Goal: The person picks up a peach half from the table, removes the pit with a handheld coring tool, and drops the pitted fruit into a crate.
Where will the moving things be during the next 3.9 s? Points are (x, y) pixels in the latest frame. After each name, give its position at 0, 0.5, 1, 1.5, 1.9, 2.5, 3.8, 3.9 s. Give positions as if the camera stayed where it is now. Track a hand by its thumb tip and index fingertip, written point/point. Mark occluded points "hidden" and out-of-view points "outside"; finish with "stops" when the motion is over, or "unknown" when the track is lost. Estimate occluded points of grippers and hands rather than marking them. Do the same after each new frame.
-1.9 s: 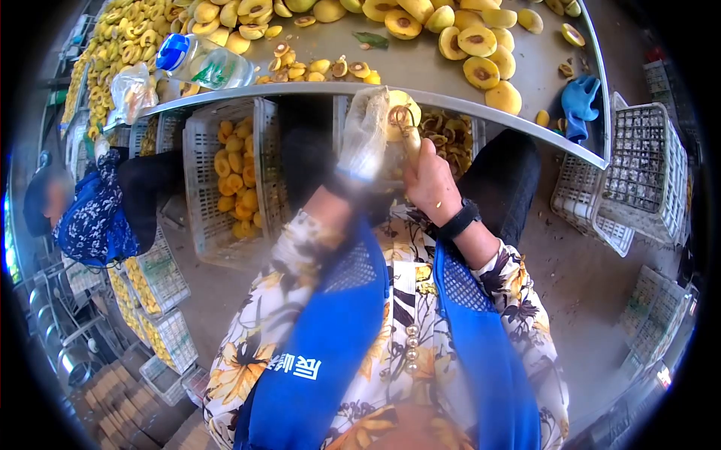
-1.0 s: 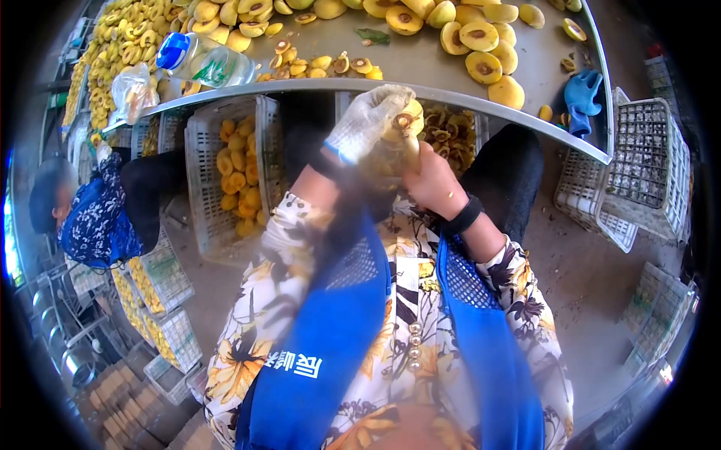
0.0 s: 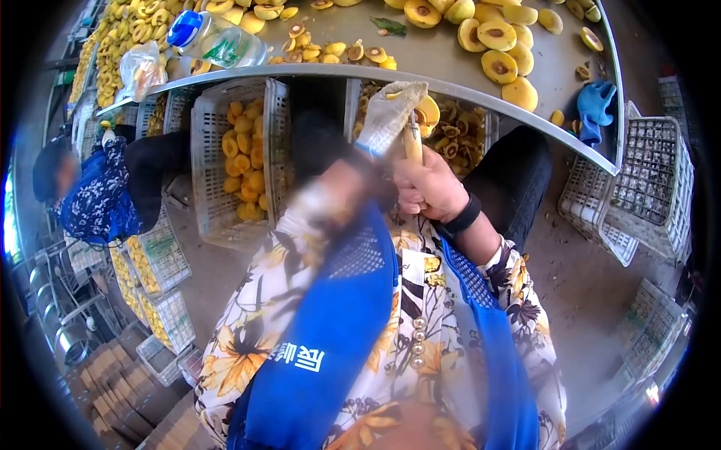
wooden-handled coring tool: (413, 137) (413, 138) (435, 91) (420, 121) (443, 128) (533, 118) (426, 134) (424, 136)
yellow peach half: (422, 114) (385, 89) (410, 98) (241, 123) hidden hidden hidden hidden
yellow peach half: (497, 35) (497, 35) (497, 35) (497, 35) (494, 48) (489, 74) (429, 111) (427, 114)
left hand: (419, 84)/(421, 91) (359, 60)/(388, 70) (393, 91)/(396, 78) (247, 116)/(234, 114) (465, 31)/(456, 16) (491, 77)/(481, 42) (417, 87)/(429, 89) (419, 88)/(431, 95)
right hand: (397, 169)/(401, 162) (405, 163)/(406, 161) (419, 106)/(431, 105) (415, 144)/(423, 144) (431, 142)/(441, 131) (508, 121)/(524, 112) (419, 155)/(434, 153) (416, 160)/(430, 155)

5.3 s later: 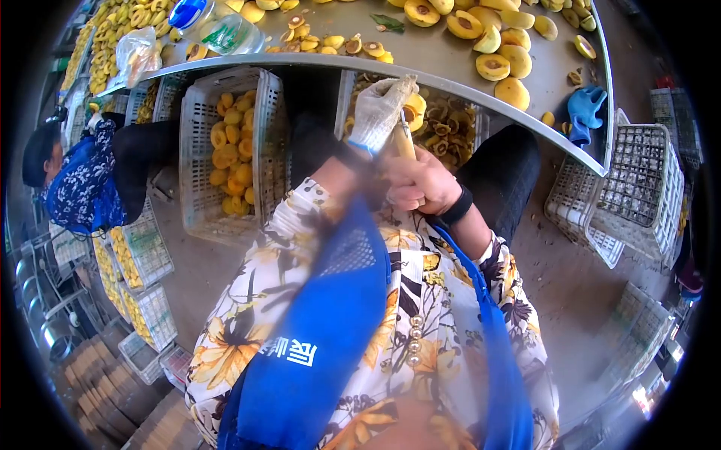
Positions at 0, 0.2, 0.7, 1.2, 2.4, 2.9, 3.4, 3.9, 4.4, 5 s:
wooden-handled coring tool: (403, 137) (410, 133) (420, 109) (399, 128) (465, 116) (416, 123) (407, 135) (407, 142) (424, 119) (428, 117)
yellow peach half: (411, 111) (397, 101) (401, 121) (235, 134) hidden hidden hidden hidden hidden hidden
yellow peach half: (492, 66) (492, 66) (492, 66) (492, 66) (426, 103) (411, 99) (404, 110) (415, 116) (380, 98) (298, 109)
left hand: (405, 81)/(414, 87) (384, 78)/(407, 84) (387, 103)/(400, 104) (238, 107)/(234, 110) (410, 90)/(427, 81) (391, 79)/(408, 75) (388, 76)/(409, 83) (408, 81)/(421, 93) (343, 69)/(379, 77) (290, 84)/(297, 88)
right hand: (391, 164)/(393, 161) (400, 157)/(400, 159) (410, 123)/(418, 122) (397, 143)/(406, 144) (440, 111)/(437, 110) (408, 145)/(422, 140) (395, 158)/(400, 158) (391, 169)/(391, 169) (417, 143)/(412, 140) (420, 126)/(436, 127)

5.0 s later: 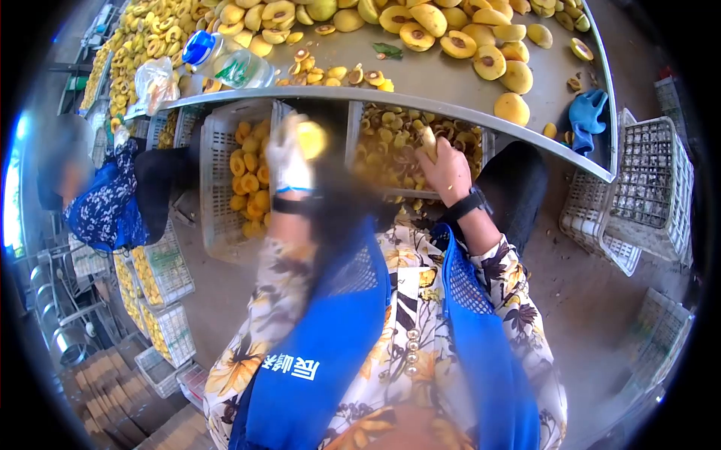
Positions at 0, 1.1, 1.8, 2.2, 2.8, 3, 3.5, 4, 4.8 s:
wooden-handled coring tool: (428, 141) (470, 110) (426, 148) (414, 161) (407, 162) (406, 163) (403, 165) (399, 170) (402, 131)
yellow peach half: (417, 36) (434, 108) (414, 124) (414, 134) (412, 134) (412, 136) (413, 137) (413, 143) (383, 132)
left hand: (296, 118)/(304, 120) (421, 96)/(431, 86) (412, 133)/(404, 110) (407, 110)/(421, 116) (397, 107)/(411, 110) (402, 106)/(413, 113) (402, 111)/(413, 117) (408, 116)/(415, 120) (366, 119)/(386, 119)
right hand: (421, 150)/(437, 150) (439, 120)/(441, 109) (419, 169)/(433, 163) (415, 183)/(424, 177) (397, 184)/(399, 180) (395, 189)/(394, 183) (389, 194)/(392, 190) (392, 197)/(390, 193) (388, 151)/(395, 136)

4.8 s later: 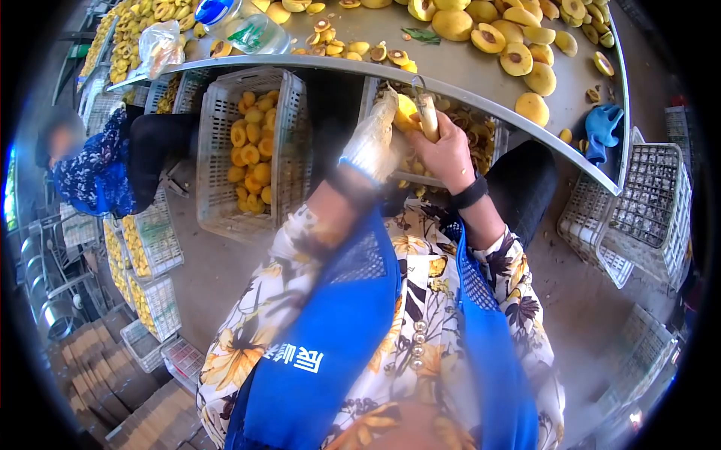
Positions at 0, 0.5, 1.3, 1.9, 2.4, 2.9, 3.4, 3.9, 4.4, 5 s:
wooden-handled coring tool: (427, 114) (443, 118) (521, 136) (473, 120) (453, 134) (438, 143) (421, 144) (424, 148) (443, 139) (403, 136)
yellow peach half: (404, 112) (264, 116) hidden hidden hidden hidden hidden hidden hidden hidden
yellow peach half: (487, 37) (487, 37) (492, 51) (447, 111) (447, 110) (440, 117) (427, 116) (433, 123) (396, 104) (399, 118)
left hand: (391, 96)/(412, 99) (280, 101)/(263, 97) (500, 61)/(500, 41) (431, 101)/(448, 97) (439, 103)/(436, 95) (433, 95)/(440, 95) (419, 88)/(431, 96) (424, 93)/(439, 104) (380, 77)/(404, 86) (380, 109)/(390, 108)
right hand: (411, 132)/(419, 118) (430, 131)/(439, 130) (504, 138)/(500, 135) (458, 134)/(470, 118) (440, 157)/(457, 158) (431, 169)/(444, 166) (415, 162)/(420, 153) (405, 173)/(408, 171) (426, 165)/(426, 169) (409, 139)/(415, 139)

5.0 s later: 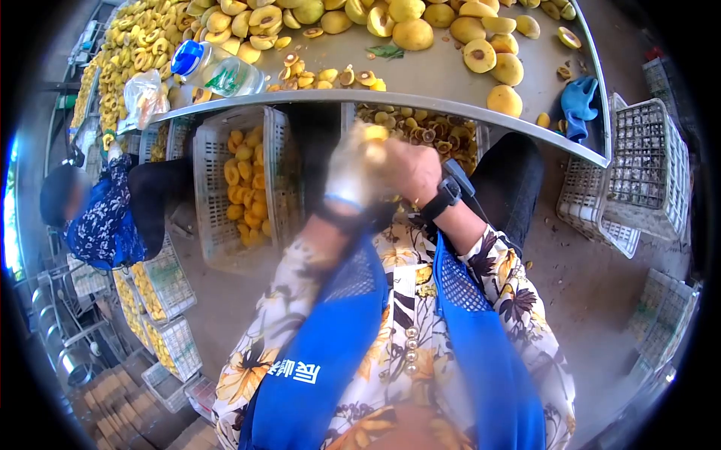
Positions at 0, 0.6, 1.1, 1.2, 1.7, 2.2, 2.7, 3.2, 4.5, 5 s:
wooden-handled coring tool: (379, 154) (455, 133) (500, 133) (459, 123) (469, 129) (435, 142) (416, 154) (406, 163) (412, 152) (477, 131)
yellow peach half: (479, 55) (479, 55) (467, 81) (455, 108) (434, 130) (403, 131) (411, 132) (403, 136) hidden hidden
yellow peach half: (380, 21) (380, 21) (380, 21) (380, 21) (380, 21) (380, 21) (380, 21) (380, 21) (380, 21) (386, 42)
left hand: (353, 133)/(363, 130) (444, 54)/(438, 25) (475, 78)/(476, 55) (439, 108)/(460, 76) (405, 112)/(413, 108) (385, 108)/(412, 113) (391, 109)/(409, 112) (385, 113)/(401, 113) (310, 44)/(297, 40) (387, 39)/(377, 25)
right hand: (384, 157)/(390, 156) (444, 146)/(454, 144) (479, 137)/(505, 113) (449, 142)/(473, 104) (449, 132)/(444, 141) (424, 156)/(438, 148) (411, 176)/(426, 172) (395, 182)/(400, 180) (409, 169)/(417, 166) (455, 143)/(469, 132)

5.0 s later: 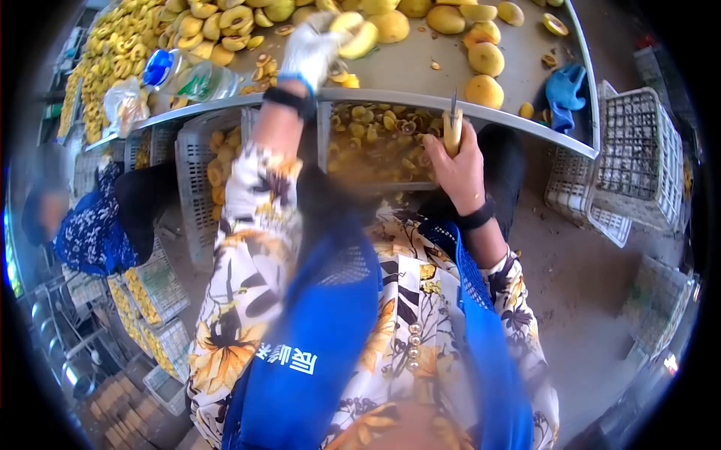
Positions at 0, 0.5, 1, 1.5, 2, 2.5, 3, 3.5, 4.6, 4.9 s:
wooden-handled coring tool: (453, 126) (398, 119) (358, 175) (375, 144) (370, 150) (367, 149) (358, 156) (360, 158) (402, 163) (406, 140)
yellow peach half: (355, 37) (366, 138) (363, 138) (357, 131) (350, 136) (360, 131) (351, 130) (367, 130) hidden hidden
yellow peach half: hidden hidden hidden hidden hidden hidden hidden hidden outside (350, 22)
left hand: (355, 35)/(346, 20) (355, 127)/(368, 115) (345, 127)/(354, 116) (336, 121)/(347, 106) (337, 107)/(356, 106) (341, 108)/(359, 108) (330, 107)/(343, 109) (352, 106)/(365, 108) (408, 1)/outside (357, 3)/outside
right hand: (429, 140)/(445, 128) (379, 136)/(387, 122) (358, 174)/(363, 161) (372, 170)/(386, 163) (367, 173)/(382, 165) (367, 175)/(379, 167) (353, 178)/(358, 173) (349, 189)/(350, 186) (391, 181)/(405, 179) (395, 169)/(404, 158)

